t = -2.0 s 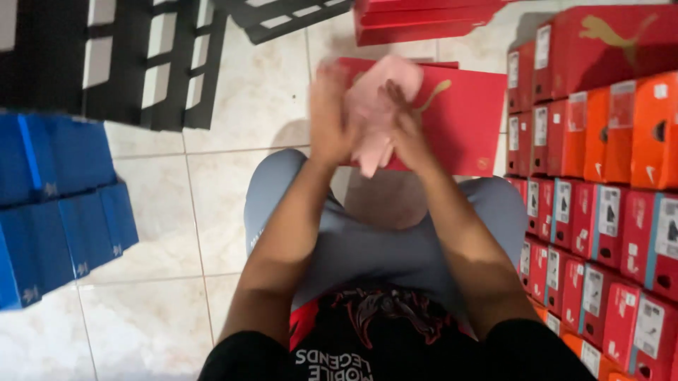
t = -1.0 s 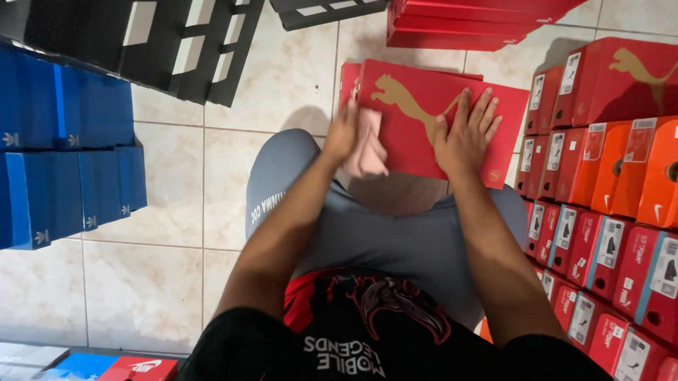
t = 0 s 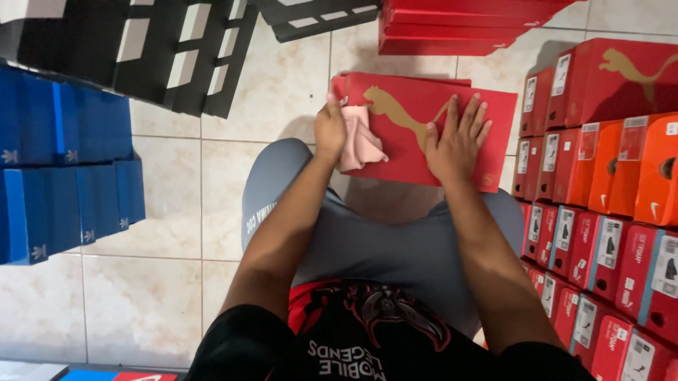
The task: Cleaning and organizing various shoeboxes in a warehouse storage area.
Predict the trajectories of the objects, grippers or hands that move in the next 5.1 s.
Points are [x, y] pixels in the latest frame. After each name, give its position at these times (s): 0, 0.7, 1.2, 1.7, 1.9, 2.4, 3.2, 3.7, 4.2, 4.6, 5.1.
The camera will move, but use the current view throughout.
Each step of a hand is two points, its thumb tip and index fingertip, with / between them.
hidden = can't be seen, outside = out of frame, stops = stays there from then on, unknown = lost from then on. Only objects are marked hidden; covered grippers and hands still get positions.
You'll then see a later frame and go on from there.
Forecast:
pink cloth: [359, 138] [415, 111] [420, 98] [514, 87] [471, 114] [493, 140] [640, 175] [478, 27] [473, 17] [479, 30] [438, 30]
red Puma shoebox: [426, 131] [424, 132] [429, 131] [426, 132] [433, 134] [421, 128] [453, 118] [436, 110] [431, 105] [441, 103] [437, 104]
left hand: [329, 92]/[340, 109] [414, 123]/[410, 89] [419, 117]/[415, 86] [514, 81]/[497, 78] [461, 145]/[478, 105] [346, 151]/[332, 134] [389, 65]/[384, 39] outside outside outside outside
right hand: [430, 127]/[456, 98] [444, 127]/[475, 98] [475, 127]/[504, 104] [473, 127]/[508, 104] [474, 131]/[506, 109] [483, 142]/[512, 133] [578, 154]/[618, 152] [433, 39]/[476, 8] [447, 43]/[472, 16] [454, 39]/[486, 12] [422, 67]/[446, 29]

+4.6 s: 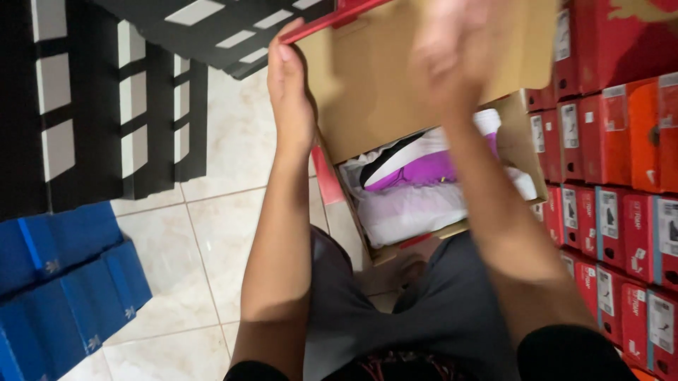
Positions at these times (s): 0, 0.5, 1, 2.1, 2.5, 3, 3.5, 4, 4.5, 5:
pink cloth: [450, 37] [403, 44] [355, 64] [457, 29] [427, 45] [485, 28] [562, 179] [548, 151] [483, 138] [599, 144]
red Puma shoebox: [429, 132] [425, 130] [426, 119] [413, 128] [418, 132] [416, 130] [431, 142] [453, 157] [423, 136] [527, 108]
left hand: [281, 50]/[302, 23] [280, 51]/[303, 29] [278, 52]/[291, 27] [283, 63]/[296, 38] [287, 63]/[300, 41] [281, 57]/[299, 34] [280, 131]/[327, 62] [386, 142]/[363, 92] [374, 144]/[347, 147] [516, 88]/[432, 103]
right hand: [424, 53]/[453, 15] [396, 86]/[411, 42] [344, 105]/[356, 71] [426, 65]/[438, 41] [406, 70]/[418, 42] [463, 41]/[480, 15] [559, 140]/[548, 138] [575, 138]/[575, 113] [485, 121]/[483, 112] [605, 110]/[583, 98]

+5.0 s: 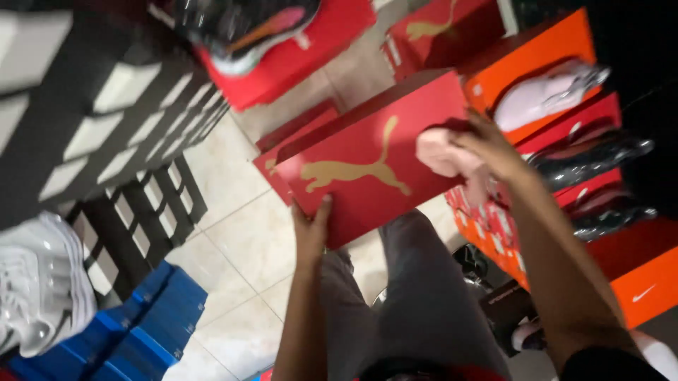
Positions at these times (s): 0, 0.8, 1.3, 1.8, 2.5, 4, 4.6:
pink cloth: [450, 159] outside [551, 47] outside [561, 4] [308, 119] [340, 100]
red Puma shoebox: [376, 159] outside [509, 28] [520, 25] [520, 19] hidden hidden
red Puma shoebox: [284, 161] [284, 161] [284, 161] [284, 161] [284, 161] [276, 140] [285, 140]
left hand: [333, 186]/[299, 178] [474, 27]/[444, 24] [465, 71]/[440, 61] [469, 76]/[450, 62] [469, 74]/[431, 62] [277, 152]/[264, 143] [277, 150]/[261, 141]
right hand: [449, 136]/[446, 113] outside [555, 17]/outside outside outside [302, 138]/[289, 117] [323, 107]/[325, 102]

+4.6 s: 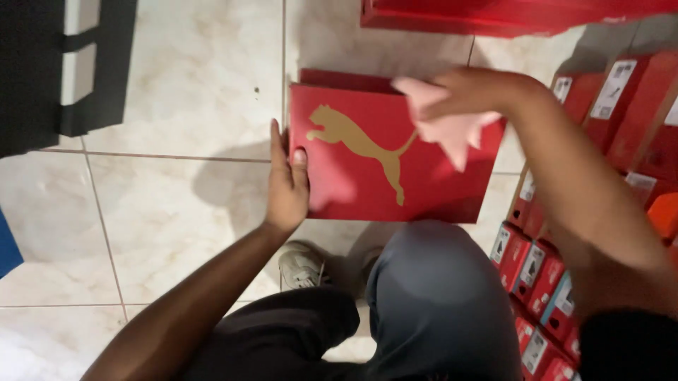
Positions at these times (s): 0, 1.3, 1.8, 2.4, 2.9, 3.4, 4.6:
pink cloth: [445, 119] [429, 112] [389, 110] [364, 121] [431, 159] [469, 171] [476, 212]
red Puma shoebox: [392, 156] [391, 149] [396, 152] [399, 155] [397, 150] [412, 154] [405, 155]
left hand: [301, 151]/[273, 121] [300, 147]/[277, 113] [292, 146]/[266, 105] [305, 149]/[280, 115] [309, 139]/[273, 101] [321, 138]/[288, 100] [339, 150]/[303, 106]
right hand: [415, 115]/[411, 110] [409, 112]/[418, 74] [364, 144]/[348, 84] [349, 173]/[340, 115] [404, 196]/[400, 138] [428, 204]/[438, 158] [480, 201]/[473, 190]

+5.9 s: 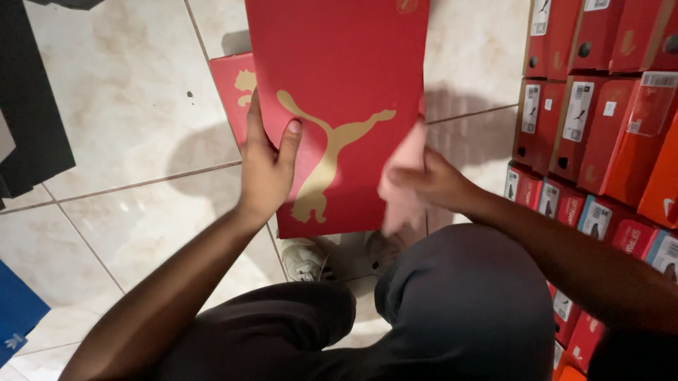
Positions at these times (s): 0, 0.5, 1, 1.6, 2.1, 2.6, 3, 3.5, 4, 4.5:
pink cloth: [403, 180] [379, 101] [433, 120] [423, 67] [416, 142] [411, 135] [414, 178] [419, 121] [374, 155] [380, 158]
red Puma shoebox: [339, 111] [305, 102] [330, 113] [294, 133] [293, 134] [289, 128] [279, 127] [296, 134] [297, 125] [286, 124]
left hand: [297, 126]/[260, 91] [270, 138]/[239, 111] [310, 180]/[294, 164] [366, 177]/[360, 121] [366, 171]/[361, 115] [365, 161]/[357, 107] [359, 158]/[348, 103] [269, 133]/[228, 93] [274, 146]/[225, 111] [262, 150]/[226, 127]
right hand: [399, 173]/[394, 164] [368, 96]/[369, 102] [416, 113]/[409, 88] [415, 59]/[401, 43] [412, 133]/[411, 110] [403, 121]/[402, 108] [407, 165]/[400, 162] [408, 103]/[407, 89] [358, 149]/[358, 138] [371, 168]/[373, 111]

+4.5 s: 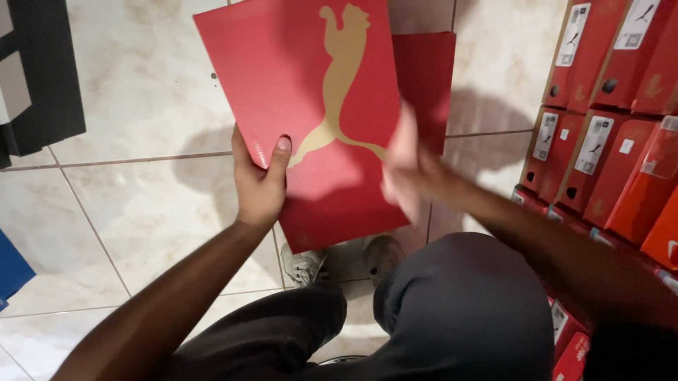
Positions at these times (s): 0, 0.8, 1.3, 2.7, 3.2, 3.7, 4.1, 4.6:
pink cloth: [402, 164] [425, 174] [469, 68] [575, 184] [372, 60] [378, 13] [228, 84] [227, 77]
red Puma shoebox: [312, 119] [303, 101] [335, 131] [336, 211] [276, 169] [274, 147] [284, 154] [285, 150]
left hand: [286, 143]/[251, 114] [282, 137]/[240, 121] [342, 223]/[342, 216] [145, 292]/[159, 201] outside/[21, 114] outside outside outside/[42, 87]
right hand: [391, 173]/[400, 115] [404, 168]/[396, 141] [455, 63]/[464, 28] [613, 137]/[576, 93] [330, 119]/[327, 72] [336, 58]/[335, 18] [229, 148]/[190, 122] [226, 138]/[206, 118]

